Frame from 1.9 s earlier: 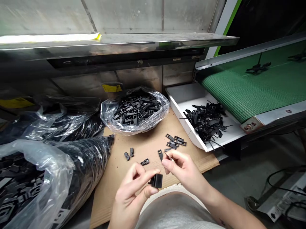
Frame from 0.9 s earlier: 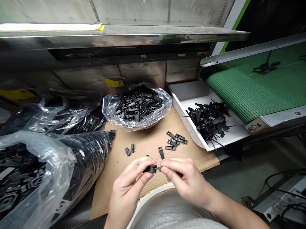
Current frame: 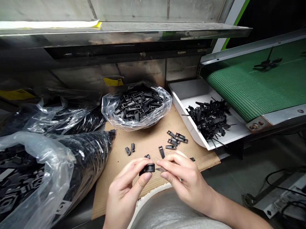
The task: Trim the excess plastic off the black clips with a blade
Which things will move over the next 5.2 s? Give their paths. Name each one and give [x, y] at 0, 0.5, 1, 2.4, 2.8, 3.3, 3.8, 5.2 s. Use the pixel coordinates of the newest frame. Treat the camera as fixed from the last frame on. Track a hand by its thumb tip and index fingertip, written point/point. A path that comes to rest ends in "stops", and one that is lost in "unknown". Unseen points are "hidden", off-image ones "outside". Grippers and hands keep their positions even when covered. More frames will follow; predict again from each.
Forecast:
slim metal utility knife: [171, 167] [169, 167] [168, 164] [170, 162] [179, 155] [182, 175] [180, 182] [173, 166]
short black plastic clip: [149, 169] [149, 170] [151, 170] [153, 167] [153, 168] [140, 162] hidden hidden
short black plastic clip: [147, 156] [147, 156] [147, 156] [147, 156] [147, 156] [147, 156] [147, 156] [148, 172]
left hand: [150, 172]/[153, 166] [152, 173]/[155, 168] [153, 173]/[154, 168] [156, 173]/[154, 163] [154, 171]/[154, 163] [141, 169]/[142, 160] [104, 170]/[103, 158] [144, 178]/[149, 166]
right hand: [164, 174]/[153, 166] [160, 172]/[151, 168] [166, 166]/[157, 162] [164, 163]/[161, 174] [167, 154]/[164, 159] [170, 174]/[163, 176] [168, 163]/[163, 164] [170, 164]/[162, 168]

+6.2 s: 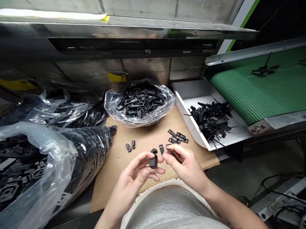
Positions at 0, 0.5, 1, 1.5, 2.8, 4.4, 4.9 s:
slim metal utility knife: [175, 155] [170, 163] [180, 163] [180, 163] [173, 175] [175, 169] [175, 170]
short black plastic clip: [153, 160] [152, 164] [151, 166] [151, 167] [156, 173] [153, 171] [121, 173]
left hand: [150, 165]/[154, 158] [153, 167]/[156, 160] [153, 171]/[156, 164] [153, 171]/[155, 165] [151, 174]/[161, 167] [152, 176]/[156, 167] [143, 175]/[146, 165]
right hand: [164, 155]/[164, 160] [166, 165]/[158, 161] [166, 166]/[159, 160] [167, 167]/[158, 160] [162, 176]/[161, 192] [158, 160]/[163, 164] [164, 154]/[163, 158]

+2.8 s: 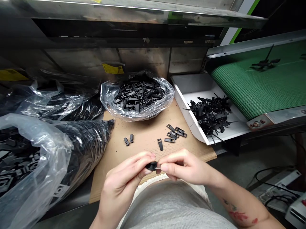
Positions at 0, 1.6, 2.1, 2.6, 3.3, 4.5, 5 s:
slim metal utility knife: [170, 168] [172, 163] [173, 164] [179, 152] [166, 154] [198, 138] [170, 156]
short black plastic clip: [152, 166] [149, 164] [117, 167] hidden hidden hidden hidden
long black slotted clip: [160, 144] [160, 144] [160, 144] [159, 143] [145, 153] [143, 164] [152, 160]
left hand: [148, 167]/[157, 160] [148, 169]/[152, 161] [140, 168]/[143, 159] unknown
right hand: [159, 170]/[157, 185] [155, 153]/[160, 158] [161, 148]/[160, 152] [158, 145]/[160, 145] [163, 157]/[155, 147] [179, 136]/[172, 133] [153, 159]/[148, 157]

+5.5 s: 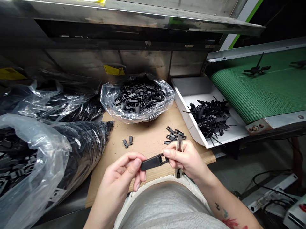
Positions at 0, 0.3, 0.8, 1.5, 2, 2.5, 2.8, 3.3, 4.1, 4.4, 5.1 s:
slim metal utility knife: [179, 156] [178, 156] [179, 157] [177, 166] [176, 167] [178, 164] [175, 159] [177, 169] [171, 163] stops
long black slotted clip: [154, 162] [155, 160] [153, 160] [147, 167] [147, 168] [148, 168] [149, 167] [148, 170] [153, 179] [149, 173] [153, 171]
left hand: [144, 158]/[146, 161] [145, 158]/[148, 159] [145, 156]/[150, 165] [147, 166]/[151, 162] [147, 169]/[152, 162] [147, 169]/[154, 163] [148, 165]/[155, 166] [147, 167]/[150, 174] [150, 172]/[154, 180] [149, 168]/[154, 175] [152, 166]/[156, 175]
right hand: [162, 152]/[164, 159] [164, 151]/[164, 156] [161, 153]/[166, 160] [161, 167]/[155, 165] [162, 168]/[156, 167] [162, 162]/[157, 163] [169, 156]/[162, 161] [163, 171]/[157, 173] [163, 163]/[157, 167] [164, 165]/[158, 167] [156, 163]/[153, 160]

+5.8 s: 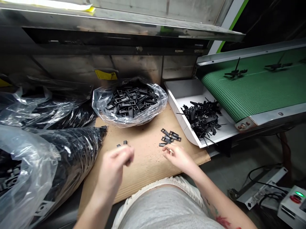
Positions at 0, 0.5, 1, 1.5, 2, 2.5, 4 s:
slim metal utility knife: [172, 153] [173, 155] [174, 159] [175, 165] [184, 165] [184, 166] [164, 168]
long black slotted clip: [164, 145] [164, 144] [146, 152] [144, 159] [148, 163] [149, 165] [146, 154]
left hand: [133, 144]/[130, 160] [142, 124]/[141, 122] [153, 159]/[155, 154] [152, 166]/[147, 163] [147, 169]/[150, 165] [147, 170]/[150, 167] [151, 150]/[149, 146]
right hand: [164, 154]/[162, 152] [165, 147]/[166, 144] [163, 160]/[154, 145] [169, 164]/[162, 161] [164, 167]/[160, 161] [164, 164]/[159, 162] [144, 170]/[149, 173]

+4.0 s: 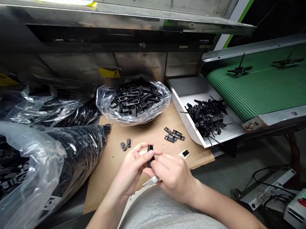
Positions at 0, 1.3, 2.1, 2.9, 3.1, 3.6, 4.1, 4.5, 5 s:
slim metal utility knife: [168, 169] [183, 163] [175, 161] [186, 168] [186, 167] [181, 187] [180, 183] [182, 184] [189, 192]
long black slotted clip: [151, 155] [154, 162] [154, 159] [153, 160] [153, 161] [151, 155] [152, 154] [151, 153] [153, 147]
left hand: [155, 149]/[152, 145] [153, 166]/[159, 162] [152, 166]/[157, 161] [148, 164]/[154, 159] [147, 165]/[154, 159] [145, 157]/[154, 152] [146, 157]/[153, 151] [146, 156]/[152, 150] [148, 150]/[154, 146]
right hand: [148, 170]/[153, 173] [166, 161]/[160, 162] [162, 151]/[165, 160] [172, 163]/[165, 166] [171, 164]/[166, 170] [159, 159]/[157, 169] [161, 155]/[158, 165] [160, 156]/[158, 166] [159, 153]/[158, 162]

